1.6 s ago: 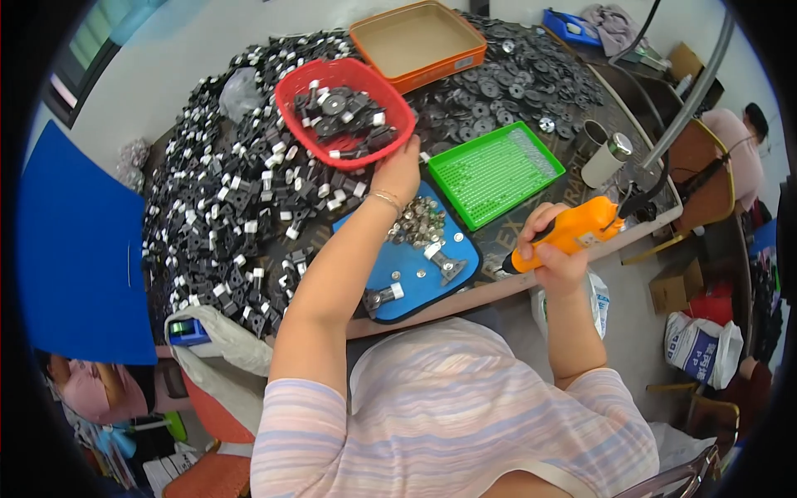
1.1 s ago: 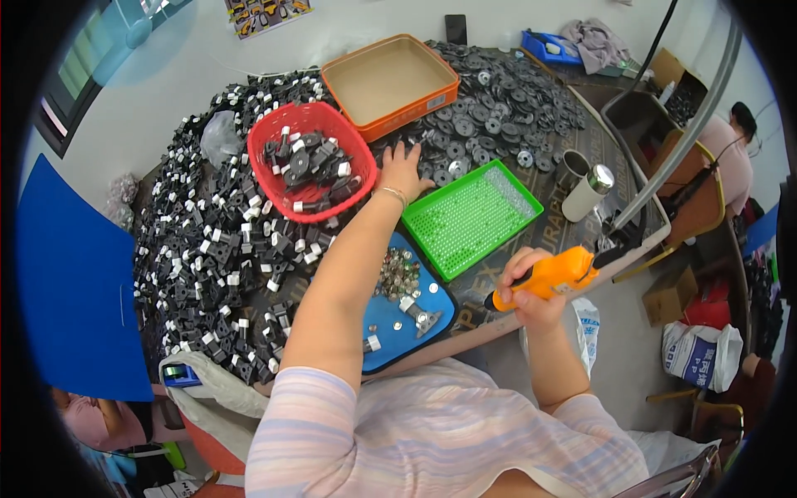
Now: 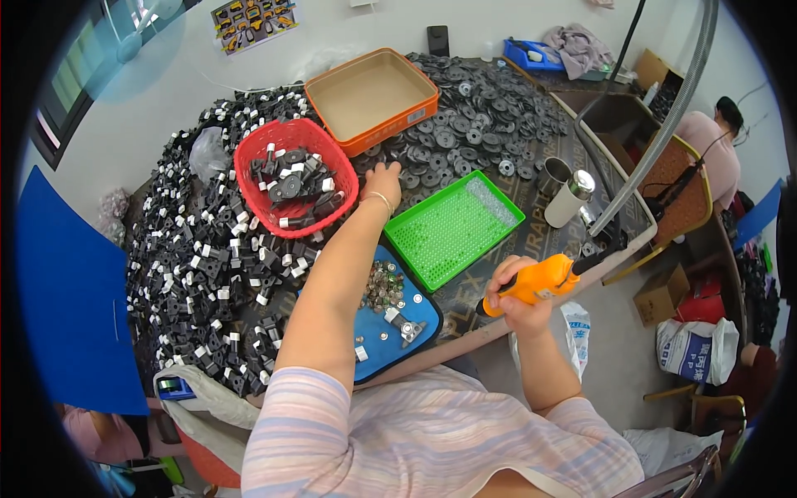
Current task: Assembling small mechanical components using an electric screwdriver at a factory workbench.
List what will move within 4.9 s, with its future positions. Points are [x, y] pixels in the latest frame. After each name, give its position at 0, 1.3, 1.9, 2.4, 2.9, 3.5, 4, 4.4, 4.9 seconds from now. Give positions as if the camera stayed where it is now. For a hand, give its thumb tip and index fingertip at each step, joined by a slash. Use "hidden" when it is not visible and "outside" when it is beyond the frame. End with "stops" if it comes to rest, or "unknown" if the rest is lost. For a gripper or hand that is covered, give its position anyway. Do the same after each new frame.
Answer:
orange electric screwdriver: [536, 283] [521, 312] [526, 271] [523, 246] [527, 258] [535, 280] [482, 227] [474, 223] [472, 220]
small bunch of grey discs: [379, 162] [347, 300] [329, 299] stops
left hand: [392, 183]/[396, 173] [353, 314]/[349, 283] [421, 328]/[395, 306] [407, 337]/[405, 304] [413, 344]/[405, 338] [415, 341]/[403, 314] stops
right hand: [495, 304]/[502, 278] [486, 333]/[488, 304] [480, 296]/[486, 269] [487, 275]/[489, 249] [485, 284]/[490, 257] [487, 301]/[497, 270] [443, 239]/[450, 219] [434, 235]/[441, 215] [431, 233]/[438, 217]

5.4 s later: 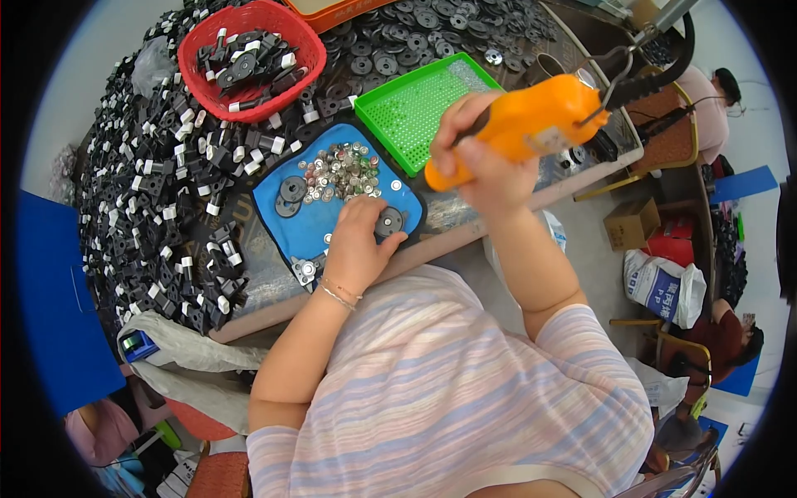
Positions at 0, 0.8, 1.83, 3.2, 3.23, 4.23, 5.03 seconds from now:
orange electric screwdriver: [523, 127] [442, 145] [464, 80] [436, 178] [448, 168] [470, 85] [454, 153]
right hand: [453, 148]/[456, 119] [397, 199]/[392, 161] [418, 90]/[423, 75] [390, 226]/[387, 195] [397, 219]/[393, 187] [422, 96]/[430, 80] [389, 199]/[393, 168]

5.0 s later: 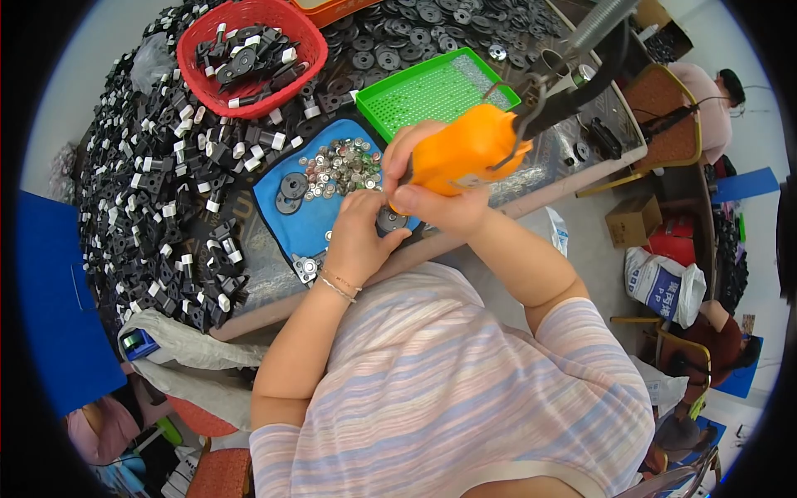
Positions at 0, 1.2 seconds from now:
orange electric screwdriver: [458, 152] [471, 100]
green screw tray: [433, 102] [401, 126]
right hand: [391, 198]/[395, 167] [409, 123]/[416, 95]

